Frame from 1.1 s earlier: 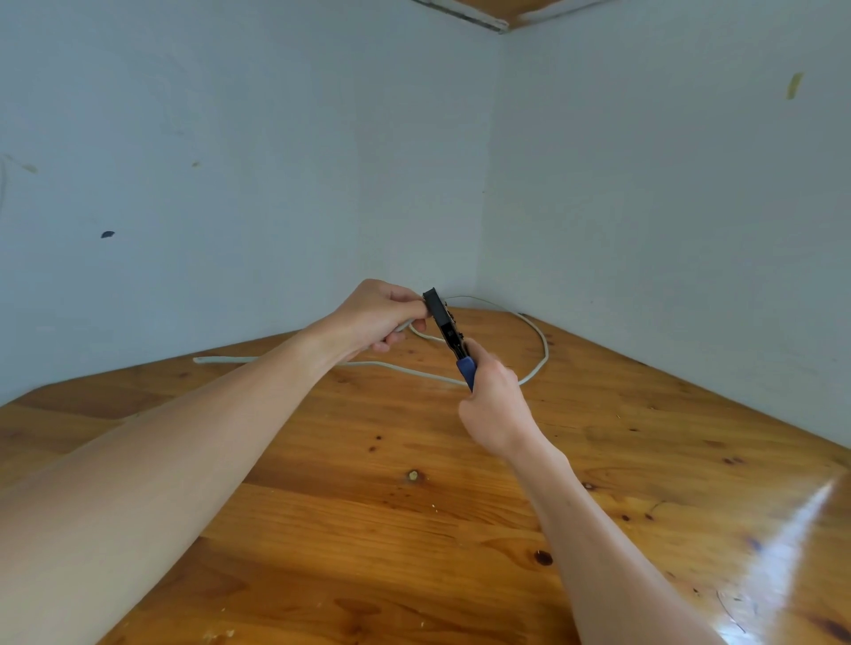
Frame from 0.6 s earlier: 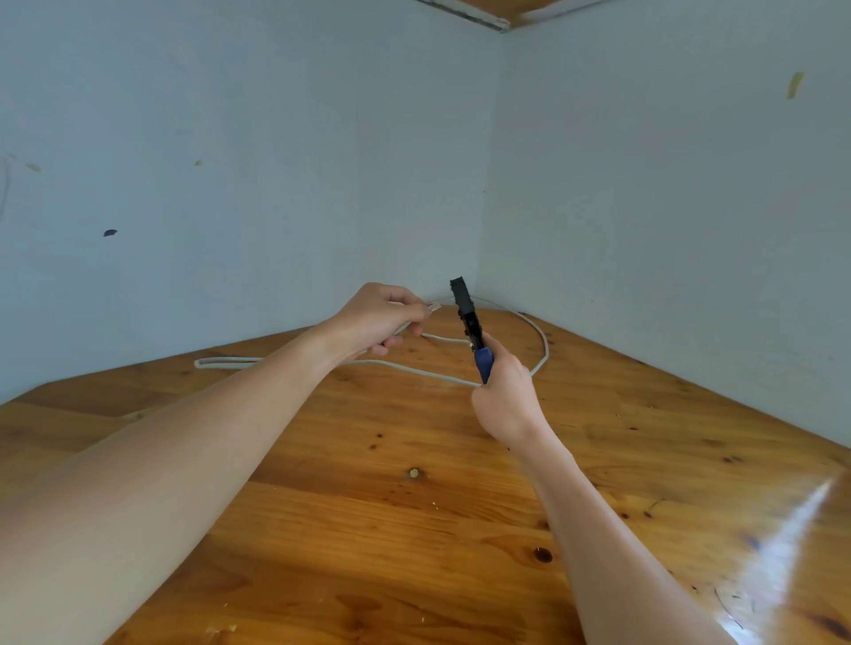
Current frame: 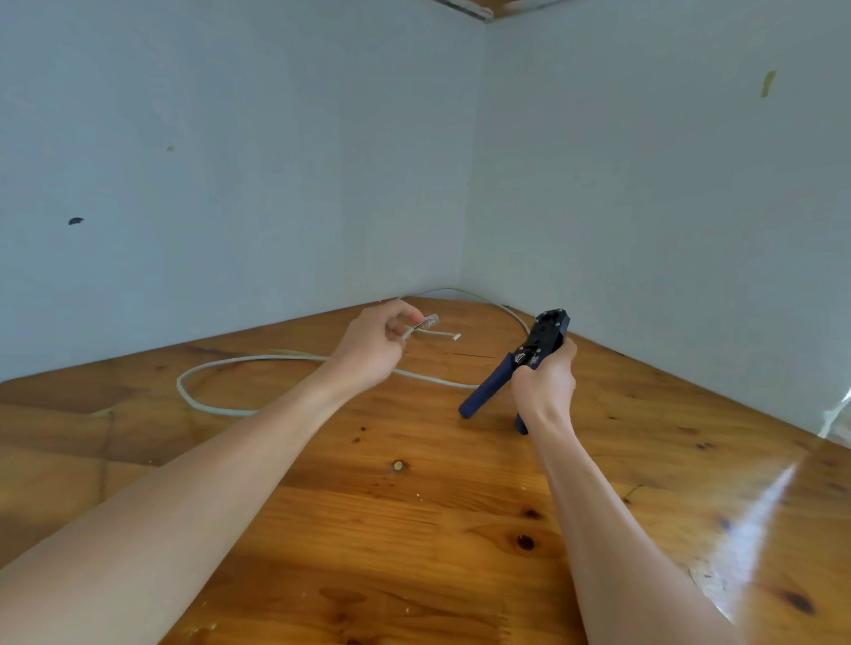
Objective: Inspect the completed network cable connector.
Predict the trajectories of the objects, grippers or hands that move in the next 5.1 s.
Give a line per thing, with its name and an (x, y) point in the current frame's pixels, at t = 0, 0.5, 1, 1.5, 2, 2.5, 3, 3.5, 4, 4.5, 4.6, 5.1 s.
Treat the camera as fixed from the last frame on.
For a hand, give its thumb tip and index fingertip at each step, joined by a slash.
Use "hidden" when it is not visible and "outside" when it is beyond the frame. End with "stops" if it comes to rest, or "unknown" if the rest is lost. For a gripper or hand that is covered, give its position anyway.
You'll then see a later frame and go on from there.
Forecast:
blue-handled crimping tool: (524, 358) (521, 385) (517, 390) (534, 400) stops
gray network cable with RJ45 connector: (410, 375) (428, 383) (427, 383) (330, 361) (321, 356) (321, 356) (324, 353) (319, 360) (327, 357) (330, 357) stops
left hand: (398, 336)/(425, 320) (420, 360)/(428, 352) (422, 359)/(432, 346) (418, 361)/(425, 353) (419, 362)/(420, 355) (415, 362)/(417, 372) (415, 365)/(420, 362) (411, 366)/(418, 360) (416, 368)/(425, 362) (419, 370)/(427, 366) (419, 371)/(428, 367) (406, 380)/(416, 362)
right hand: (534, 379)/(549, 342) (532, 400)/(560, 396) (535, 410)/(568, 400) (444, 369)/(445, 333) (439, 365)/(434, 357) (440, 369)/(433, 364) (440, 363)/(429, 356) (440, 368)/(433, 355) (439, 369)/(433, 360) (441, 371)/(434, 364) (440, 372)/(434, 364) (445, 367)/(440, 361)

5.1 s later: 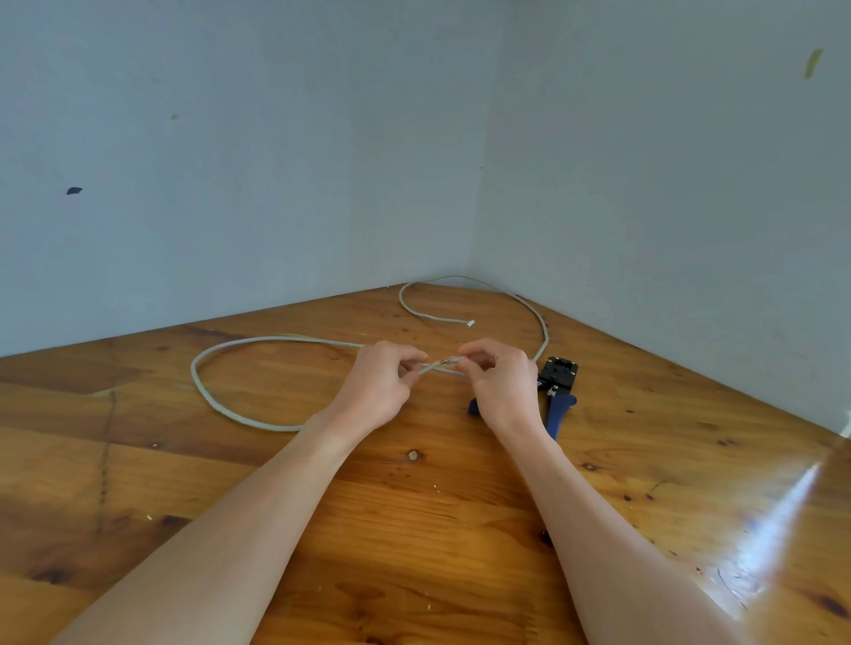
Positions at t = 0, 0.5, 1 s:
gray network cable with RJ45 connector: (346, 344) (348, 343) (317, 341)
left hand: (420, 368)/(429, 349) (417, 377)/(426, 367) (410, 337)/(417, 339)
right hand: (461, 356)/(456, 349) (463, 365)/(462, 349) (452, 333)/(449, 323)

